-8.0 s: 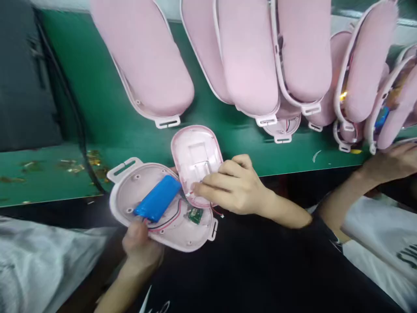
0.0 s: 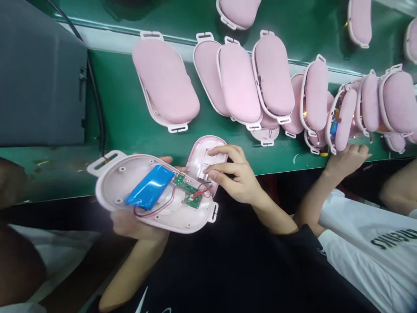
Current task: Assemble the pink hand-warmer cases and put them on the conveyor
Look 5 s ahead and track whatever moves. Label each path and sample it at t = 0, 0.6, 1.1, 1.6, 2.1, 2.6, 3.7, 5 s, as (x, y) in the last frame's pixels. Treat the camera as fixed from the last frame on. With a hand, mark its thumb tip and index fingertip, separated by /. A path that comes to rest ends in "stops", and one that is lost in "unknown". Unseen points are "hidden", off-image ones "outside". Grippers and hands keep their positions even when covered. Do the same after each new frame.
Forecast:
pink case base with battery: (168, 191) (169, 194) (177, 185) (215, 157) (223, 171) (206, 172) (177, 168) (181, 163)
pink padded case lid: (206, 165) (205, 168) (202, 166) (239, 123) (226, 148) (196, 167) (173, 159) (156, 156)
right hand: (204, 172)/(201, 174) (210, 201)/(210, 197) (210, 199)/(212, 185) (248, 156)/(261, 153) (228, 165)/(215, 168) (193, 223)/(191, 190) (199, 193)/(191, 197) (140, 188)/(151, 186)

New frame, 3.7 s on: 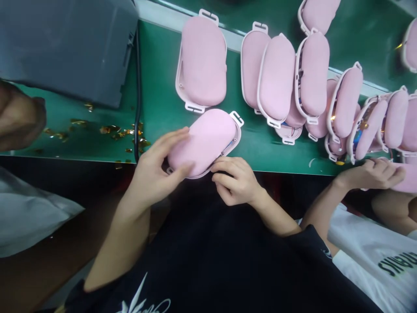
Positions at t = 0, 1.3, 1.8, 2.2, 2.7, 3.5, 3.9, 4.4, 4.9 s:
pink padded case lid: (202, 142) (188, 136) (191, 132) (188, 136) stops
left hand: (195, 165)/(192, 135) (180, 166)/(167, 133) (173, 157)/(173, 137) (171, 162)/(168, 141) (179, 159)/(172, 146) stops
right hand: (219, 180)/(211, 181) (169, 163)/(176, 164) (177, 153)/(176, 162) (177, 155)/(175, 165) (199, 160)/(199, 163) (195, 161)/(199, 163) stops

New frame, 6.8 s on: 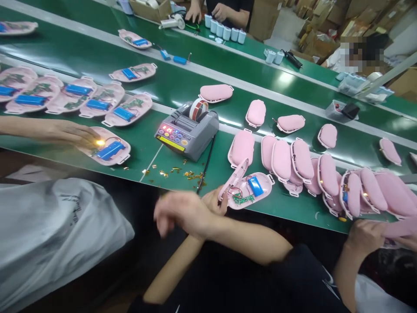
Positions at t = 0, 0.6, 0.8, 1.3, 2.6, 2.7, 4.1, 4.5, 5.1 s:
pink case base with battery: (249, 190) (249, 190) (249, 190) (249, 190) (270, 198) (269, 202) (266, 204) (276, 210) (280, 196)
pink padded case lid: (233, 179) (231, 176) (231, 176) (234, 180) (257, 199) (257, 203) (254, 204) (262, 225) (258, 206)
left hand: (230, 193)/(226, 186) (225, 191)/(220, 197) (224, 191)/(221, 197) (224, 193)/(227, 188) (250, 221)/(256, 194) (248, 223)/(260, 199) unknown
right hand: (156, 196)/(161, 212) (226, 193)/(228, 198) (224, 190)/(225, 195) (223, 190)/(232, 192) (259, 211)/(264, 194) (258, 217)/(262, 196) (259, 227)/(251, 199) (263, 228)/(252, 207) (274, 210)/(267, 197)

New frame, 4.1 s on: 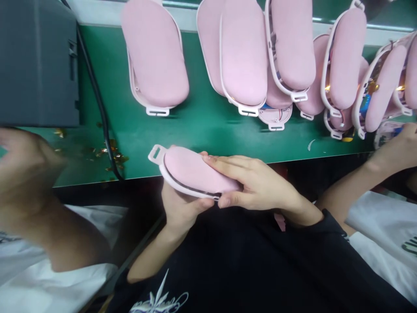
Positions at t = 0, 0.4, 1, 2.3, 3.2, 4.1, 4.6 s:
pink case base with battery: (194, 184) (197, 204) (173, 178) (221, 138) (203, 178) (221, 168) (224, 181)
pink padded case lid: (199, 171) (197, 213) (167, 190) (209, 141) (196, 167) (219, 161) (222, 176)
right hand: (209, 207)/(197, 161) (203, 220)/(177, 190) (231, 175)/(214, 157) (234, 154)/(230, 135) (239, 176)/(232, 165) (230, 179)/(228, 158) (221, 201)/(216, 191)

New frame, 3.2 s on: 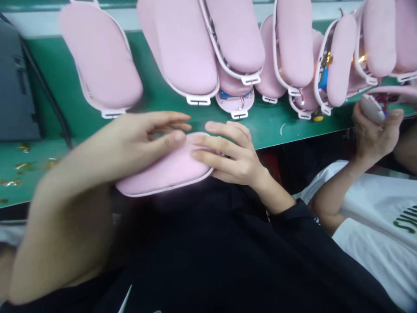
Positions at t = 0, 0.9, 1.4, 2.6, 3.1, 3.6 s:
pink case base with battery: (171, 176) (194, 164) (195, 177) outside stops
pink padded case lid: (171, 167) (195, 158) (197, 172) outside stops
pink hand-warmer case: hidden hidden hidden outside hidden (127, 179)
left hand: (182, 149)/(181, 123) (167, 173)/(154, 155) (176, 188)/(160, 172) (137, 115)/(132, 94) (150, 138)/(105, 114) (142, 202)/(140, 155)
right hand: (198, 167)/(185, 156) (187, 172)/(175, 150) (183, 195)/(175, 185) outside outside (153, 247)/(119, 175)

